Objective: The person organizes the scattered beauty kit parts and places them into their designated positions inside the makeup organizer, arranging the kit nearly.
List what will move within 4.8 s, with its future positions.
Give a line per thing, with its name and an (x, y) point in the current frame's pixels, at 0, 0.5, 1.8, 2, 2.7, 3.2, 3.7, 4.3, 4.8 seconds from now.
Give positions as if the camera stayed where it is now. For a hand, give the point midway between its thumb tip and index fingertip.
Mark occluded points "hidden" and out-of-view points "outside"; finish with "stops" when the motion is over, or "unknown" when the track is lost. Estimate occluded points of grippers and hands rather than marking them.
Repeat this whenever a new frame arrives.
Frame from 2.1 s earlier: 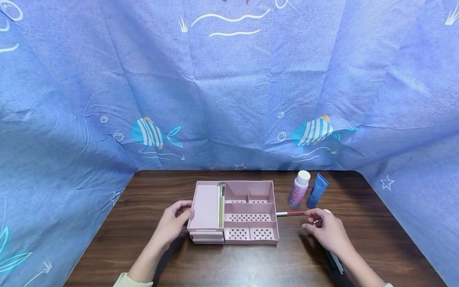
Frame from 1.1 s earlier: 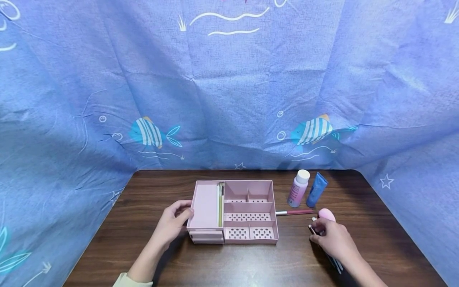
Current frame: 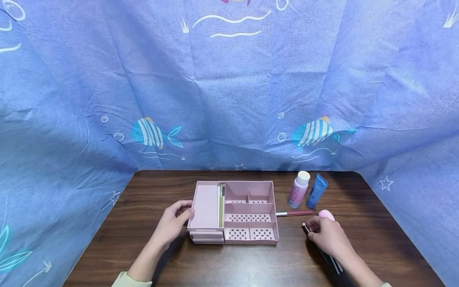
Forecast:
short black makeup brush with pale tip: (316, 244) (305, 233) (256, 206) (248, 204) (225, 198) (213, 201) (213, 203) stops
right hand: (310, 233) (300, 223) (255, 194) (245, 191) (225, 186) (215, 187) (211, 189) (211, 193) (224, 197)

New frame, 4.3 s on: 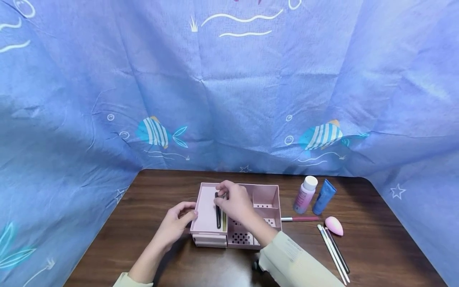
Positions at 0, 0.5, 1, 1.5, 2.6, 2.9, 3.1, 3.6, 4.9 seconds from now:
white makeup brush with white bristles: (332, 254) (332, 254) (332, 254) hidden hidden (332, 256) (332, 255) (326, 255) (316, 243)
right hand: (215, 195) (228, 200) (255, 203) (276, 208) (315, 232) (320, 236) (322, 238) (319, 240) (312, 229)

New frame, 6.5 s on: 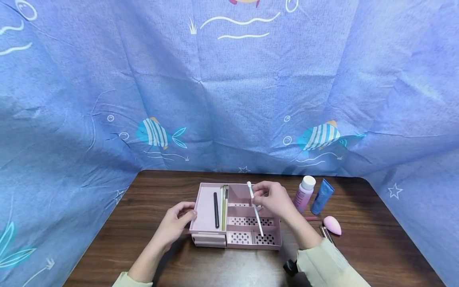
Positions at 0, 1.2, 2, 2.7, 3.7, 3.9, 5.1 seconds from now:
white makeup brush with white bristles: (256, 209) (217, 201) (210, 207) stops
right hand: (254, 196) (218, 191) (214, 197) (218, 196) (254, 208) (264, 211) (304, 227)

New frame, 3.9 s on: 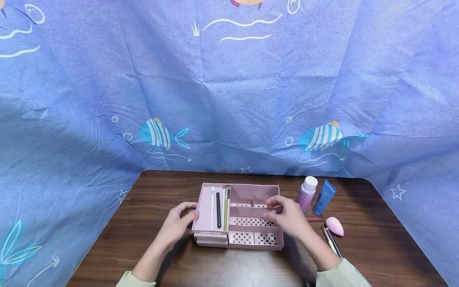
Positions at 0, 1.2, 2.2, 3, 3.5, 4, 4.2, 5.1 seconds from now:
white makeup brush with small brown tip: (332, 246) hidden (336, 257) (331, 255) (325, 255) (323, 252) (321, 248) (295, 229)
right hand: (266, 211) (306, 227) (326, 239) (321, 240) (319, 246) (318, 242) (316, 237) (293, 217)

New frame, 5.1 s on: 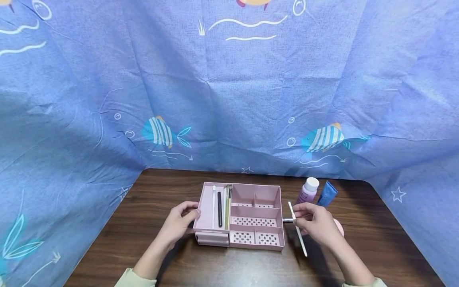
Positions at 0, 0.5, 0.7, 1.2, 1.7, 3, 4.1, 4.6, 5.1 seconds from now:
white makeup brush with small brown tip: (298, 229) (280, 223) (273, 218) (254, 213) (239, 207) (220, 202) (220, 208) stops
right hand: (294, 218) (279, 211) (273, 208) (253, 203) (239, 197) (220, 194) (225, 200) (238, 206) (259, 209)

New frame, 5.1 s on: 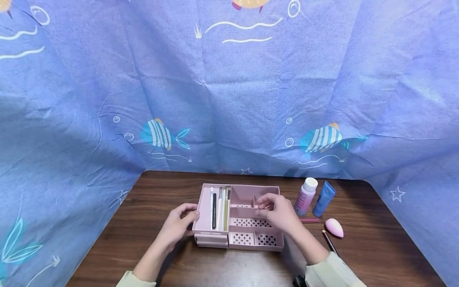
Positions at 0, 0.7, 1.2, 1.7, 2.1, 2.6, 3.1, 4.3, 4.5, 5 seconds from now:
long black makeup brush with gold ferrule: (334, 250) (334, 250) hidden hidden hidden hidden hidden (316, 243) (311, 238) (293, 226)
right hand: (257, 210) (278, 217) (295, 225) (313, 234) (321, 238) (326, 244) (328, 250) (316, 240) (311, 234) (294, 223)

